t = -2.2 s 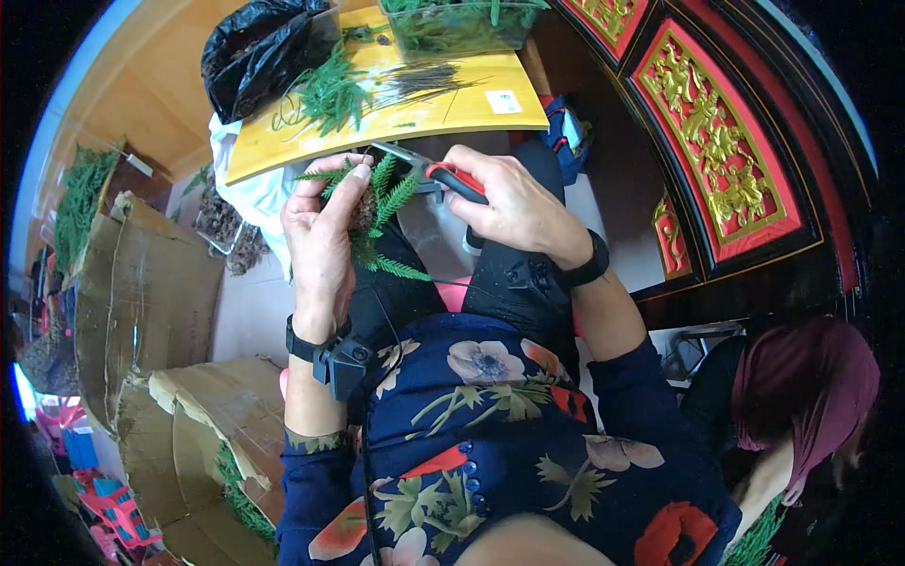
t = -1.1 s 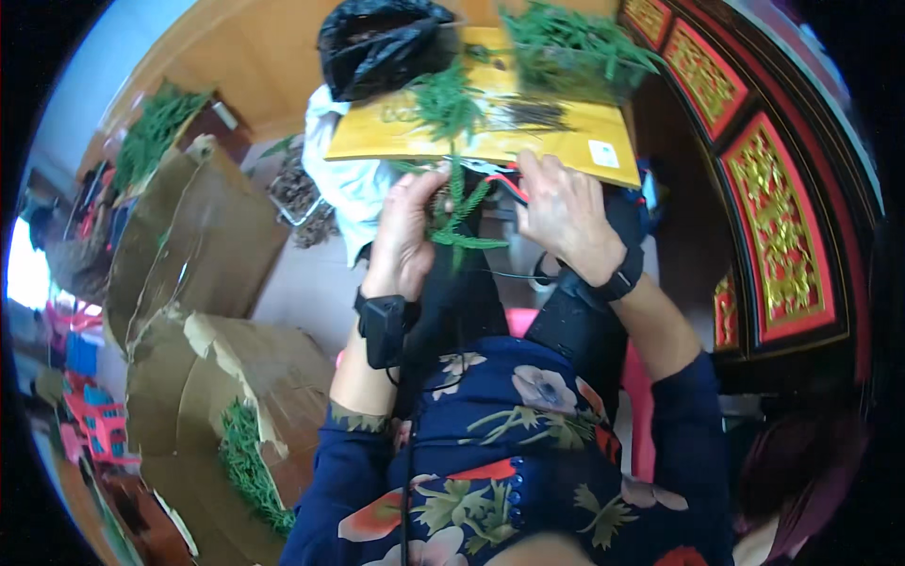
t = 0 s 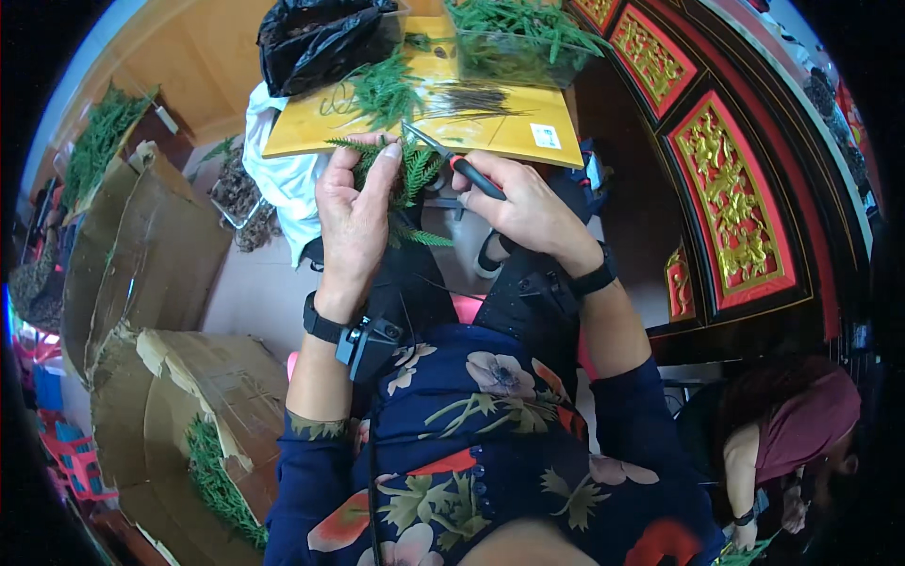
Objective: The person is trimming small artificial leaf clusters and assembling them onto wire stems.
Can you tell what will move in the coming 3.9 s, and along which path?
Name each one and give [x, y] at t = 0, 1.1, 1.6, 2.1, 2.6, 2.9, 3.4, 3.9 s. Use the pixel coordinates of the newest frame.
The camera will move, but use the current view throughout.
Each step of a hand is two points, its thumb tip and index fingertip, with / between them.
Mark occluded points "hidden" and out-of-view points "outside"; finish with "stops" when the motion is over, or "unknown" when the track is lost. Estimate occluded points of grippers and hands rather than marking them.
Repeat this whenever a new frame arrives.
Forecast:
red and black needle-nose pliers: [452, 160] [492, 202] stops
green sprig with attached pine cone: [404, 181] [444, 217] [444, 218] [446, 220] [442, 218] [439, 222] [425, 230] [425, 227]
left hand: [390, 149]/[389, 142] [451, 179]/[448, 172] [449, 177]/[448, 170] [451, 177]/[450, 167] [440, 177]/[447, 161] [438, 177]/[449, 162] [420, 180]/[443, 163] [417, 182]/[442, 164]
right hand: [470, 196]/[467, 184] [505, 248]/[492, 223] [508, 246]/[494, 217] [508, 247]/[498, 218] [510, 239]/[504, 216] [511, 237]/[506, 210] [505, 254]/[494, 218] [505, 241]/[498, 203]

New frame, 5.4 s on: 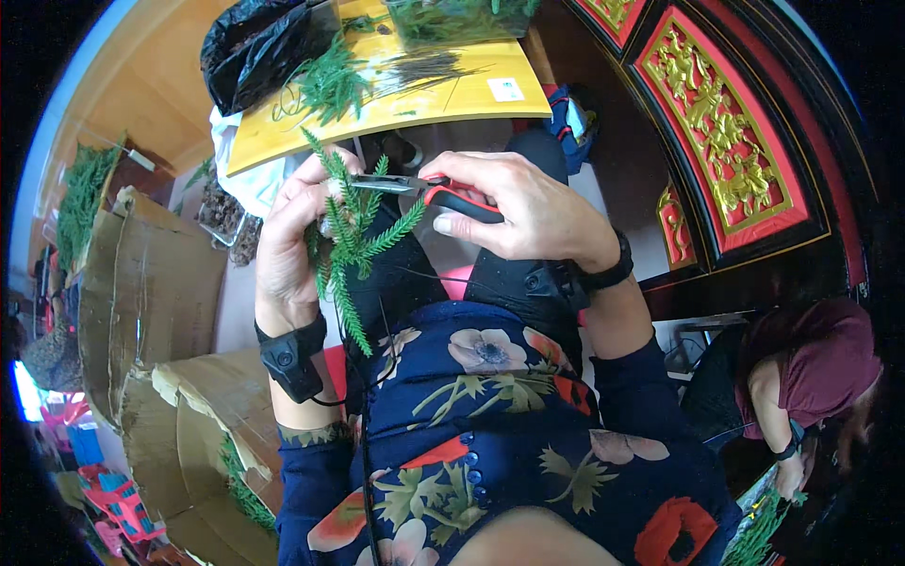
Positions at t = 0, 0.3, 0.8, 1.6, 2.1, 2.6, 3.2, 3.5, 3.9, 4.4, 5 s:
red and black needle-nose pliers: [426, 187] [428, 183] [430, 175] [429, 174] [448, 148] [420, 168] [418, 166] [425, 166] [426, 169] [421, 171] [432, 158]
green sprig with attached pine cone: [349, 229] [352, 230] [359, 218] [356, 212] [353, 188] [334, 175] [359, 204] [371, 213] [371, 216] [367, 216] [367, 200]
left hand: [333, 186]/[351, 161] [335, 185]/[360, 164] [336, 170]/[363, 155] [330, 167]/[358, 151] [339, 160]/[334, 136] [344, 156]/[323, 148] [348, 166]/[342, 148] [364, 172]/[364, 150] [366, 176]/[366, 156] [356, 173]/[353, 151] [345, 155]/[354, 127]
right hand: [445, 222]/[428, 181] [447, 218]/[434, 178] [460, 207]/[451, 174] [458, 209]/[454, 181] [472, 180]/[477, 146] [441, 202]/[450, 173] [437, 198]/[440, 160] [447, 194]/[445, 153] [448, 200]/[445, 169] [442, 209]/[446, 169] [447, 192]/[454, 155]

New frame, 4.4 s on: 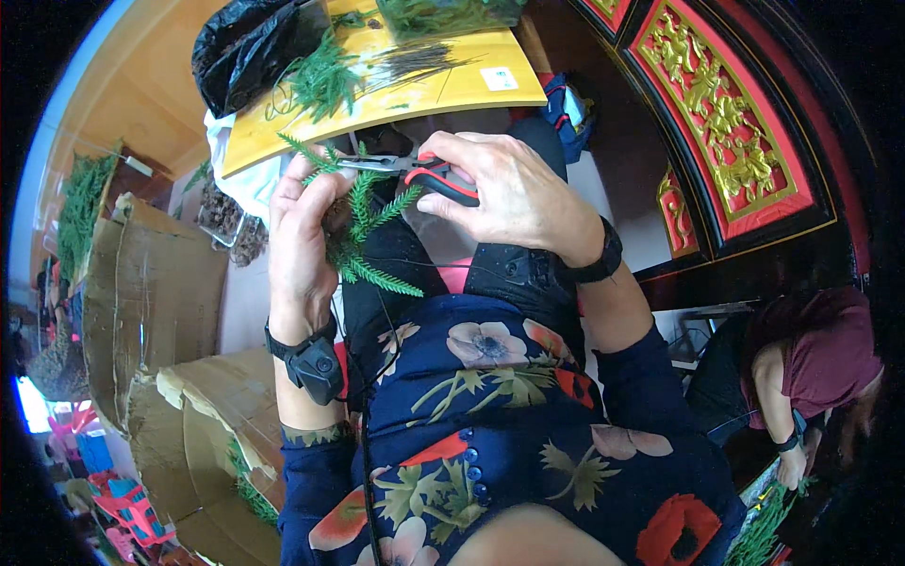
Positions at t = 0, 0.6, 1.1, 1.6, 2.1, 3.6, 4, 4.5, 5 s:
red and black needle-nose pliers: [413, 166] [423, 153] [428, 159] outside [493, 58] stops
green sprig with attached pine cone: [353, 215] [353, 198] [346, 189] outside hidden hidden hidden hidden hidden
left hand: [341, 172]/[337, 149] [327, 154]/[337, 125] [338, 176]/[332, 137] [290, 162]/[268, 130] [354, 164]/[343, 137] [393, 25]/[386, 24] [358, 1]/[357, 5] [372, 26]/[374, 13] [375, 35]/[375, 30]
right hand: [430, 204]/[434, 163] [435, 187]/[441, 149] [436, 181]/[434, 149] outside [464, 66]/[499, 74] [452, 39]/[445, 31] [447, 77]/[438, 75] [466, 79]/[458, 72] [470, 87]/[465, 80]

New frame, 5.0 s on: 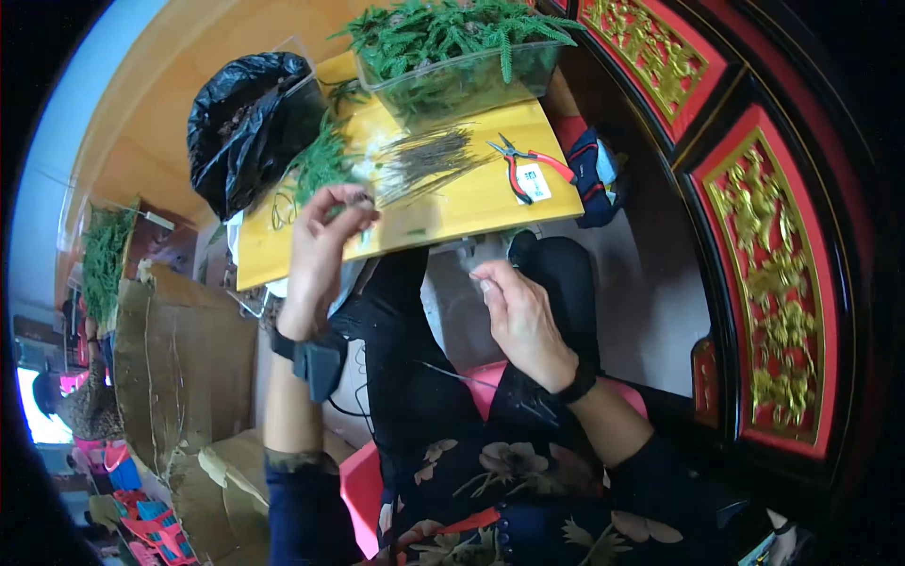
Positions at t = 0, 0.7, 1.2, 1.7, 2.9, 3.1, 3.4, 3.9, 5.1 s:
small brown pine cone: [363, 205] [399, 474] [397, 471] [406, 464] [418, 485] [423, 490] [439, 497] [444, 522] [457, 506]
thin wire stem: hidden [433, 513] [428, 498] [432, 495] [441, 506] [436, 510] [445, 503] [465, 516] [457, 487]
left hand: [363, 208]/[362, 194] [387, 490]/[381, 456] [390, 488]/[383, 452] [397, 480]/[389, 447] [383, 486]/[412, 466] [390, 490]/[425, 472] [408, 503]/[440, 476] [412, 525]/[442, 509] [452, 506]/[434, 478]
right hand: [489, 283]/[483, 274] [456, 516]/[449, 519] [454, 498]/[450, 504] [456, 494]/[454, 500] [464, 502]/[471, 509] [471, 504]/[476, 513] [473, 509]/[479, 517] [486, 510]/[489, 518] [464, 503]/[451, 492]

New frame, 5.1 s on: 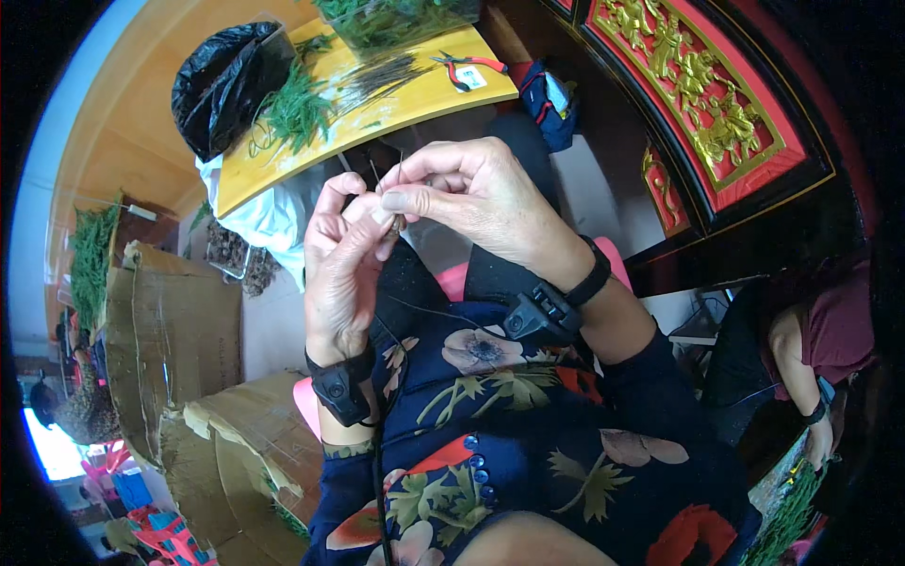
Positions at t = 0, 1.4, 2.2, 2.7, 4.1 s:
small brown pine cone: [392, 221] [373, 218] [382, 217] hidden [418, 172]
thin wire stem: [385, 175] [383, 208] [380, 201] hidden hidden
left hand: [381, 201]/[365, 181] [380, 212]/[387, 218] [369, 210]/[387, 214] [385, 228]/[389, 235] [280, 92]/[278, 91]
right hand: [394, 197]/[381, 192] [398, 206]/[388, 195] [414, 215]/[386, 190] [408, 227]/[388, 209] [434, 154]/[429, 161]

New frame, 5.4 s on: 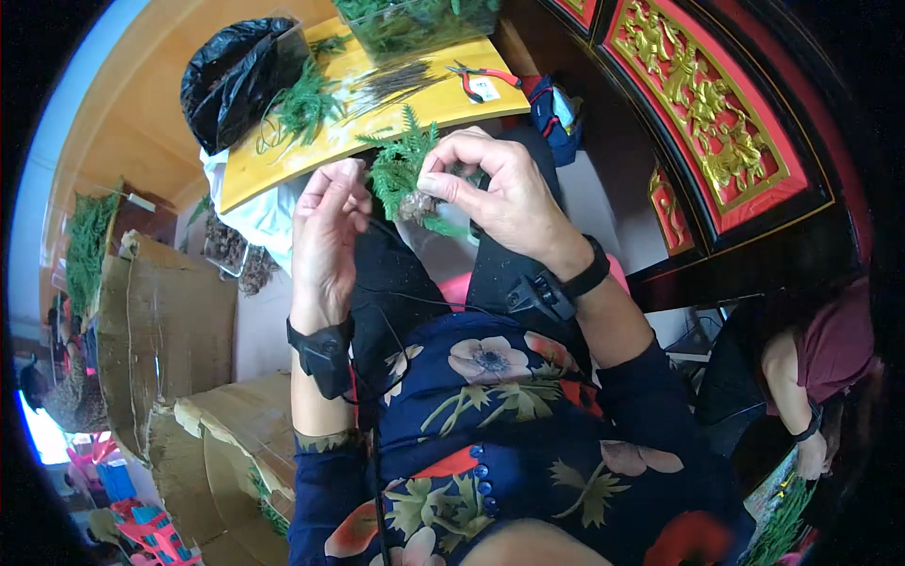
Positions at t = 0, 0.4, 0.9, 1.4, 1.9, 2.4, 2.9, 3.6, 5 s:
small brown pine cone: [417, 207] [413, 210] [431, 182] [432, 183] [423, 196] [430, 184] [424, 205] [406, 225] [415, 208]
green artificial leaf sprig: [403, 167] [406, 189] [371, 190] [365, 193] [378, 172] [385, 164] [380, 160] [392, 157] [378, 161]
left hand: [351, 172]/[361, 169] [378, 187]/[382, 175] [338, 180]/[337, 174] [342, 177]/[337, 176] [360, 190]/[345, 163] [349, 189]/[340, 155] [336, 180]/[336, 160] [358, 183]/[350, 164] [317, 178]/[331, 157]
right hand: [430, 184]/[433, 178] [424, 192]/[424, 190] [460, 149]/[447, 157] [457, 155]/[452, 155] [449, 169]/[449, 160] [459, 157]/[460, 151] [451, 179]/[452, 170] [418, 217]/[420, 201] [433, 193]/[436, 182]

